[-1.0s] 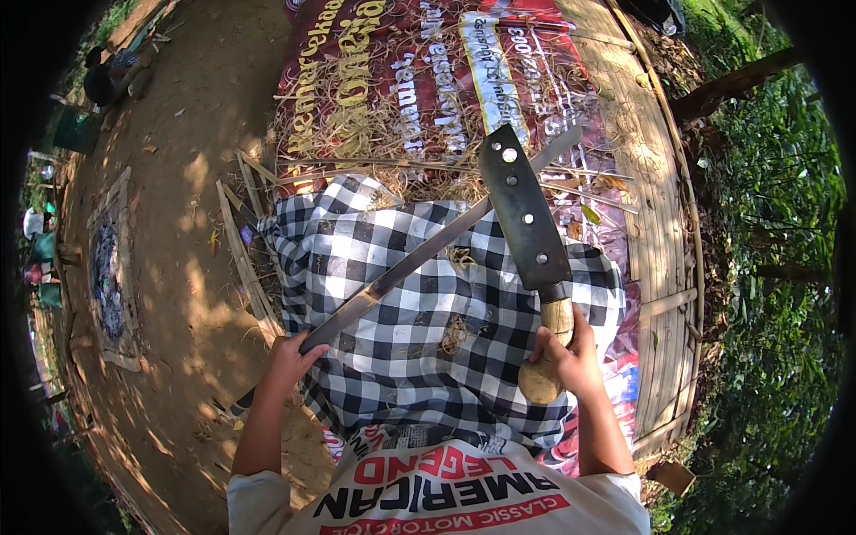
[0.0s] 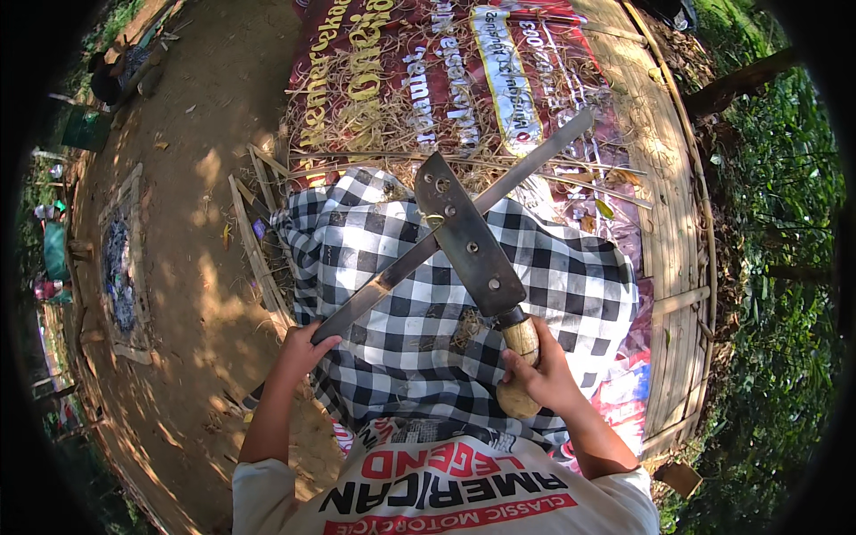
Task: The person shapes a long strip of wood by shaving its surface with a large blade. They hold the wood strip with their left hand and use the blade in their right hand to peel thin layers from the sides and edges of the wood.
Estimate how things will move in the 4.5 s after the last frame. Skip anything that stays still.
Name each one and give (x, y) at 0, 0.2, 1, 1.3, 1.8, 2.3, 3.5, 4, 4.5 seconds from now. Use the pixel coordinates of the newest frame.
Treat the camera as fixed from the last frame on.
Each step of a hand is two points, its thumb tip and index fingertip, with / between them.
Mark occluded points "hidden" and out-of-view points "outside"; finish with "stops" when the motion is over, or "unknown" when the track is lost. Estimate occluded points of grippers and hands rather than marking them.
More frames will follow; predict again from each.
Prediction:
large cleaver with wooden handle: (487, 272) (527, 246) (445, 320) (472, 303) (546, 207) (464, 255) (530, 180) (581, 145) (588, 129)
long thin wood strip: (415, 257) (420, 250) (418, 250) (417, 253) (431, 246) (404, 256) (411, 242) stops
left hand: (342, 337)/(329, 330) (341, 337)/(329, 328) (345, 337)/(332, 327) (347, 337)/(332, 327) (340, 338)/(328, 341) (336, 344)/(330, 357) (338, 343)/(328, 341) stops
right hand: (512, 348)/(521, 316) (519, 336)/(532, 304) (487, 387)/(491, 347) (488, 383)/(495, 346) (561, 304)/(580, 259) (534, 294)/(521, 262) (581, 227)/(584, 207) (615, 192)/(618, 184) (628, 184)/(630, 178)

